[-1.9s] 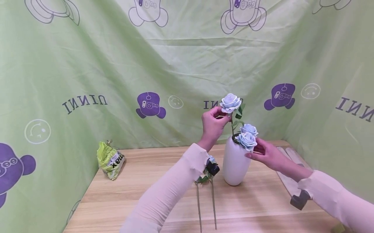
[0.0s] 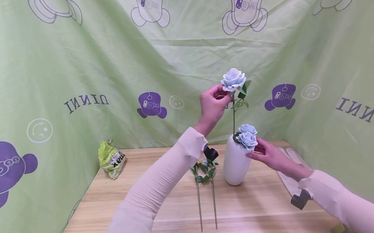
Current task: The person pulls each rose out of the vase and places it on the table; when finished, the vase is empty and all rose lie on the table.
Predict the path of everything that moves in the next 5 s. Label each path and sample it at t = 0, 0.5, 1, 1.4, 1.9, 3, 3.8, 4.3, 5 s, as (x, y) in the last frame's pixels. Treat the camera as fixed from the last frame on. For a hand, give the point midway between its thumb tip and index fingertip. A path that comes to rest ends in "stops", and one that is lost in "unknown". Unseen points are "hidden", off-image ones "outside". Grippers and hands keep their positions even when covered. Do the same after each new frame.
light blue rose with leaves: (233, 80) (233, 70) (227, 61) (227, 61) (223, 72) (198, 104) (182, 137) (181, 148) (182, 154)
left hand: (233, 92) (233, 82) (229, 73) (228, 73) (224, 83) (199, 112) (182, 145) (181, 157) (183, 162)

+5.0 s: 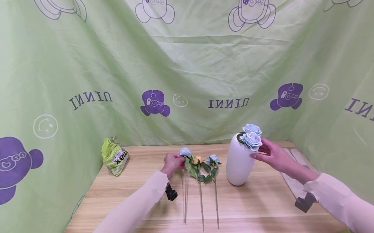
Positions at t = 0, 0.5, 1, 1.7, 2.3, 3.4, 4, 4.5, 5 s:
light blue rose with leaves: (252, 141) (252, 141) (252, 141) (252, 141) (252, 141) (252, 141) (252, 141) (251, 133) (252, 132)
left hand: (185, 161) (184, 163) (181, 165) (179, 162) (187, 147) (246, 142) (253, 142) (252, 136) (253, 135)

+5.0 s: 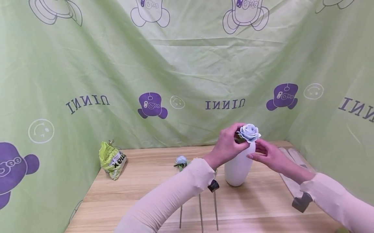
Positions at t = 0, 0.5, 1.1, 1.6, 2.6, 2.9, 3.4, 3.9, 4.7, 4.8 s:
light blue rose with leaves: (249, 133) (247, 131) (246, 127) (246, 121) (241, 106) (242, 102) (242, 96) (245, 88) (246, 78) (247, 76)
left hand: (249, 135) (248, 132) (246, 128) (246, 122) (241, 109) (242, 105) (242, 98) (243, 91) (246, 81) (246, 80)

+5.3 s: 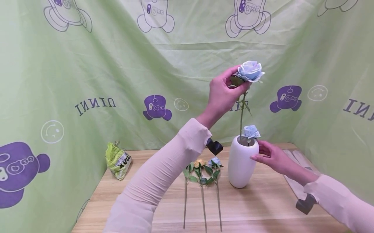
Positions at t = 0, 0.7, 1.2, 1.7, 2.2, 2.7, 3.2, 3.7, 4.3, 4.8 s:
light blue rose with leaves: (250, 71) (233, 66) (205, 90) (191, 114) (179, 134) (174, 150) (174, 156) (174, 159) stops
left hand: (250, 75) (232, 71) (205, 95) (191, 120) (179, 139) (174, 156) (174, 163) (172, 165) stops

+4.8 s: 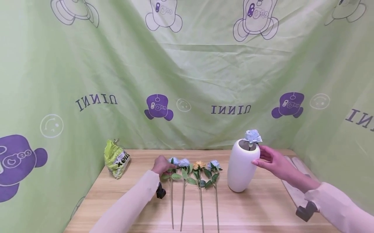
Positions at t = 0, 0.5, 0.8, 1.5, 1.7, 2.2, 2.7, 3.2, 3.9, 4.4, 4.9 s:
light blue rose with bare stem: (253, 137) (253, 137) (253, 137) (253, 137) (253, 137) (251, 135) (247, 130) (247, 125) (254, 115) (253, 106) (251, 93)
left hand: (173, 168) (176, 151) (200, 141) (248, 140) (250, 142) (250, 141) (246, 137) (246, 133) (254, 124) (253, 116) (252, 104)

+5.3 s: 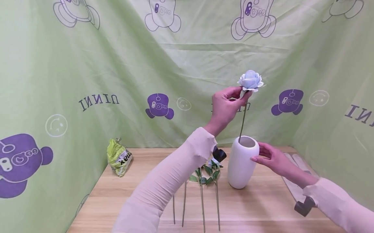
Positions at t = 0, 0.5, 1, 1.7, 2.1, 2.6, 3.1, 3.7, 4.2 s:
light blue rose with bare stem: (251, 81) (241, 64) (231, 64) (191, 95) (177, 115) (167, 140) (162, 153) (163, 162) (162, 163)
left hand: (251, 92) (244, 77) (232, 76) (194, 104) (178, 123) (168, 147) (162, 161) (162, 171) (162, 170)

